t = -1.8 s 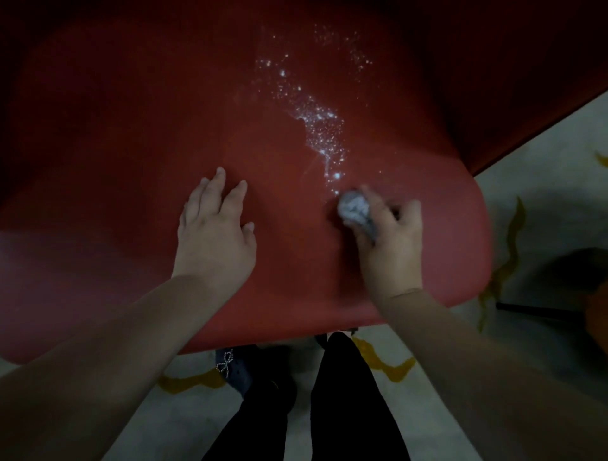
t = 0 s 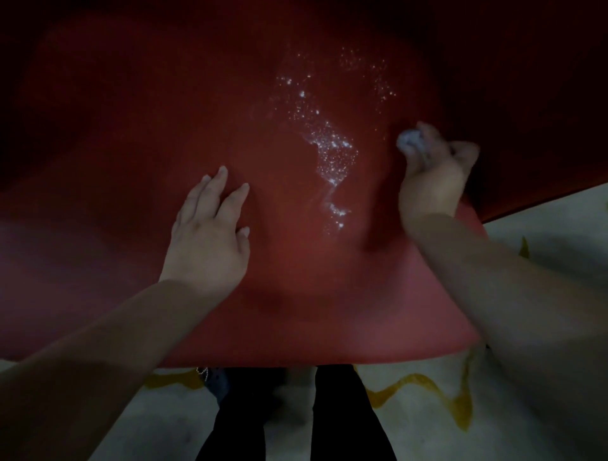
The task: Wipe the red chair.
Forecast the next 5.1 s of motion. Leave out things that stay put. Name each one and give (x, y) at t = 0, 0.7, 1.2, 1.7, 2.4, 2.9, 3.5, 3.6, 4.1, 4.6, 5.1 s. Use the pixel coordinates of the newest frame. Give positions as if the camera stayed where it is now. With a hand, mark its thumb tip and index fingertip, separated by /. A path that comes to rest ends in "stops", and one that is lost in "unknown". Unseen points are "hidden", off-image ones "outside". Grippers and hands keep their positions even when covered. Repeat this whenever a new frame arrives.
grey cleaning cloth: (411, 144) (341, 224) (348, 200) (350, 219) (263, 198) (330, 118) (310, 134) (334, 104) (309, 65) (292, 38) (269, 82)
left hand: (243, 223)/(241, 179) (236, 237)/(234, 192) (229, 247)/(229, 202) (229, 252)/(227, 206) (225, 217)/(218, 171) (224, 168)/(210, 124) (228, 161)/(213, 116) (225, 156)/(211, 111) (252, 160)/(206, 76) (240, 172)/(212, 81) (224, 178)/(202, 81)
right hand: (425, 142)/(432, 138) (341, 220)/(358, 214) (339, 203)/(360, 200) (351, 226)/(360, 219) (248, 204)/(265, 194) (333, 120)/(336, 104) (304, 147)/(299, 132) (334, 108)/(336, 92) (308, 69)/(310, 63) (293, 44)/(291, 27) (265, 86)/(261, 75)

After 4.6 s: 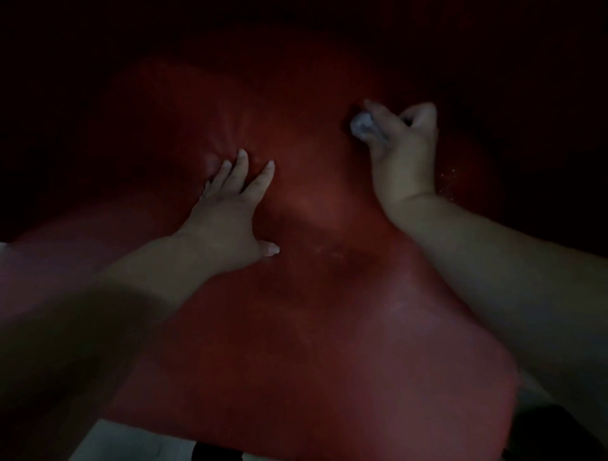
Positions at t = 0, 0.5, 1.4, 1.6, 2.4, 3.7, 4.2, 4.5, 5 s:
grey cleaning cloth: (366, 127) (332, 171) (300, 150) (195, 160) (288, 360) (410, 168) (425, 148) (353, 96) (340, 34)
left hand: (280, 250)/(274, 157) (262, 253)/(264, 156) (192, 237)/(177, 185) (172, 239)/(147, 188) (229, 299)/(227, 245) (319, 185)/(306, 130) (316, 186)/(308, 127) (293, 180)/(298, 127) (204, 202)/(201, 155)
right hand: (365, 134)/(368, 118) (327, 176)/(325, 160) (296, 153)/(292, 127) (190, 158)/(213, 163) (296, 371)/(273, 343) (416, 167)/(422, 152) (430, 135)/(433, 118) (354, 95)/(347, 78) (351, 28)/(360, 34)

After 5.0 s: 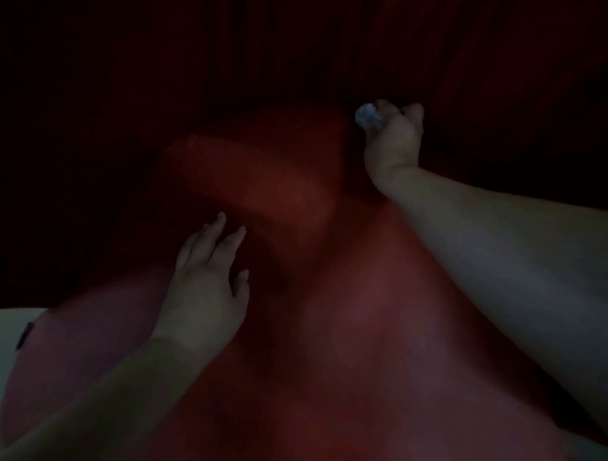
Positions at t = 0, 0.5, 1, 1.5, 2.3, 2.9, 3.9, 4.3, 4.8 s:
grey cleaning cloth: (369, 117) (319, 176) (237, 160) (264, 335) hidden hidden hidden hidden hidden
left hand: (241, 271)/(241, 226) (225, 260)/(214, 212) (187, 271)/(171, 225) (148, 350)/(140, 282) unknown
right hand: (379, 112)/(387, 117) (325, 173)/(319, 164) (250, 158)/(236, 140) (264, 331)/(252, 300) unknown

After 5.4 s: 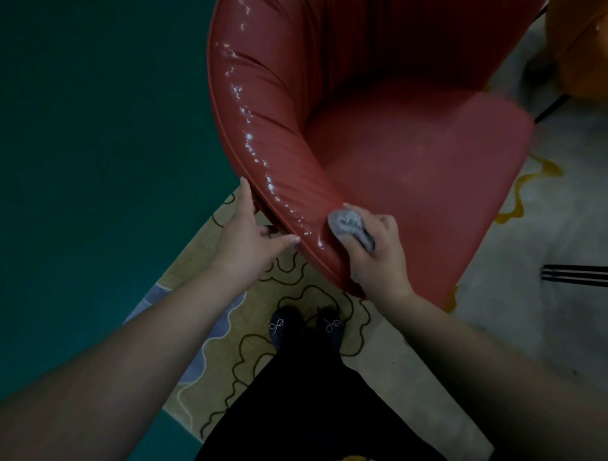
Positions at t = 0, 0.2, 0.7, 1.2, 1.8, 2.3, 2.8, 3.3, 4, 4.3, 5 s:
grey cleaning cloth: (350, 227) (327, 244) (319, 206) (319, 202) (284, 202) (264, 151) (273, 156) (256, 169) (257, 135) (244, 101) (242, 107)
left hand: (303, 237)/(244, 170) (302, 237)/(245, 172) (300, 245)/(250, 176) (301, 237)/(243, 169) (296, 229)/(235, 162) (271, 198)/(215, 129) (256, 188)/(215, 114) (247, 181)/(214, 107) (239, 155)/(209, 93) (237, 139)/(210, 78) (235, 128)/(207, 65)
right hand: (339, 236)/(341, 206) (318, 249)/(317, 215) (313, 213)/(309, 183) (313, 211)/(307, 183) (285, 208)/(272, 181) (262, 160)/(251, 133) (267, 166)/(262, 135) (254, 175)/(250, 144) (253, 144)/(251, 111) (240, 108)/(235, 78) (241, 111)/(232, 85)

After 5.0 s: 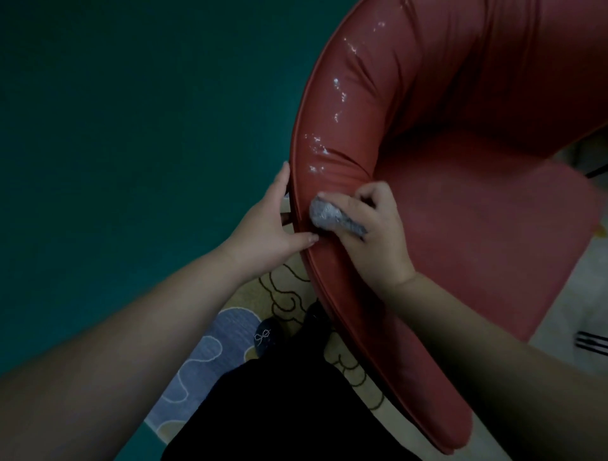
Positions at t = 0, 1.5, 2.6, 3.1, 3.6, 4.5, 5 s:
grey cleaning cloth: (332, 216) (312, 116) (357, 33) (363, 37) (394, 12) outside outside
left hand: (319, 236)/(291, 157) (312, 177)/(301, 98) (328, 114)/(333, 39) (332, 100)/(339, 34) (351, 77)/(364, 14) (386, 18)/outside outside
right hand: (329, 219)/(323, 189) (316, 128)/(311, 93) (357, 47)/(364, 11) (365, 46)/(372, 12) (390, 21)/outside outside outside

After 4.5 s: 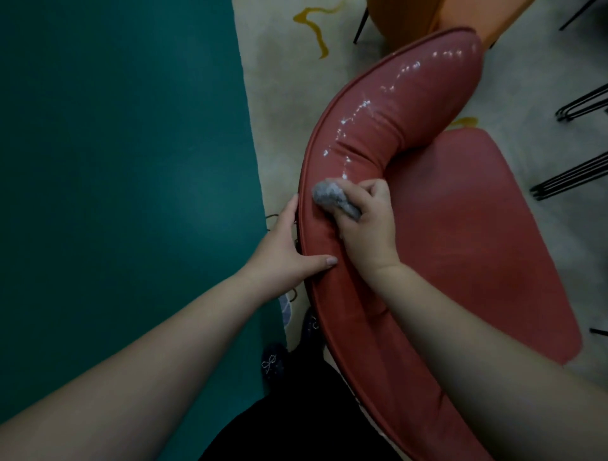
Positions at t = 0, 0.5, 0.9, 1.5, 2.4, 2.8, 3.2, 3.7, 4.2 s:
grey cleaning cloth: (333, 198) (332, 193) (337, 178) (346, 119) (376, 85) (385, 95) (379, 153) (368, 157) (359, 158)
left hand: (336, 260)/(303, 190) (327, 217)/(311, 153) (323, 207)/(313, 137) (320, 178)/(325, 106) (341, 138)/(346, 79) (333, 139)/(348, 83) (359, 133)/(349, 79) stops
right hand: (330, 204)/(333, 179) (327, 200)/(325, 169) (329, 183)/(334, 155) (339, 122)/(349, 99) (370, 88)/(381, 66) (377, 102)/(393, 70) (371, 161)/(382, 132) (372, 165)/(375, 136) (361, 164)/(359, 140)

